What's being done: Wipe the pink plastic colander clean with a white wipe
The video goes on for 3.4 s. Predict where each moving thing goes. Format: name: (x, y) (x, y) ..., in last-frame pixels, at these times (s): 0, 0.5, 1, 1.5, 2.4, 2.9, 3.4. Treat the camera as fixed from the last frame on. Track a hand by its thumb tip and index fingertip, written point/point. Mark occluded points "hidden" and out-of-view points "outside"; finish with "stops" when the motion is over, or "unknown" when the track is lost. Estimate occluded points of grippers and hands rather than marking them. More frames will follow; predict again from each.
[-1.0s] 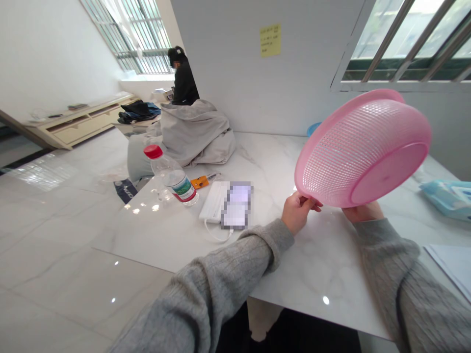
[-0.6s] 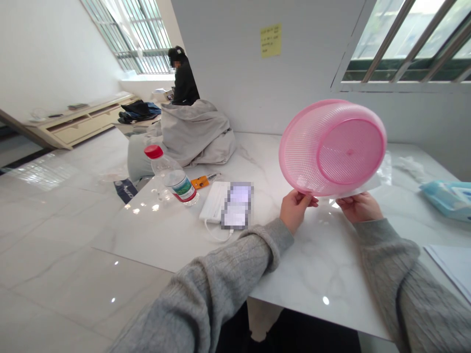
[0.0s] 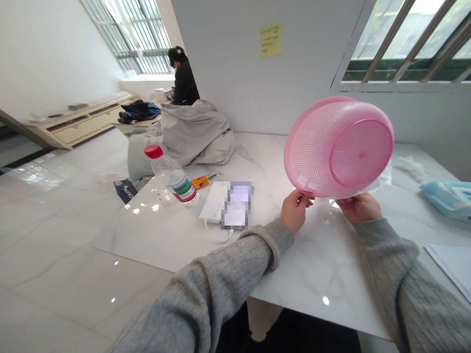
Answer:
pink plastic colander: (339, 148) (325, 157) (324, 153) (324, 153) (323, 154) (323, 154) (318, 154)
white wipe: (370, 186) (358, 189) (357, 187) (356, 187) (358, 187) (359, 186) (352, 188)
left hand: (310, 194)/(312, 196) (303, 188)/(305, 194) (322, 199)/(317, 198) (317, 197)/(316, 198) (303, 194)/(302, 197) (310, 198)/(308, 195) (314, 192)/(309, 197)
right hand: (342, 193)/(355, 194) (345, 189)/(355, 184) (339, 191)/(351, 182) (339, 191)/(346, 182) (345, 191)/(352, 177) (342, 191)/(351, 178) (337, 194)/(346, 177)

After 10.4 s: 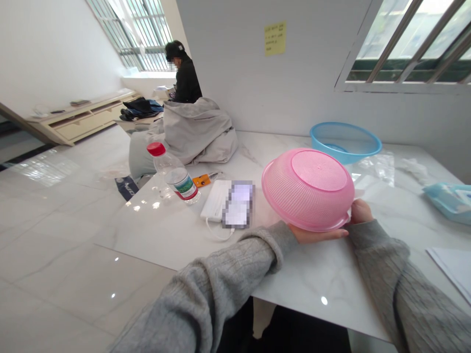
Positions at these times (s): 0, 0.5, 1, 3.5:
pink plastic colander: (308, 189) (310, 187) (311, 184) (344, 177)
left hand: (348, 236)/(360, 226) (354, 237)/(364, 215) (349, 232)/(358, 221) (331, 221)/(334, 217)

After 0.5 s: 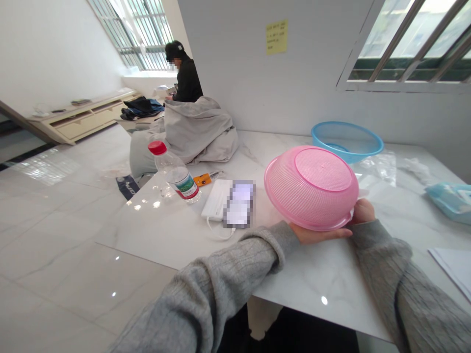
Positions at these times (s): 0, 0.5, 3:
pink plastic colander: (311, 187) (312, 183) (345, 177)
left hand: (355, 237)/(365, 215) (350, 232)/(359, 221) (332, 221)/(335, 217)

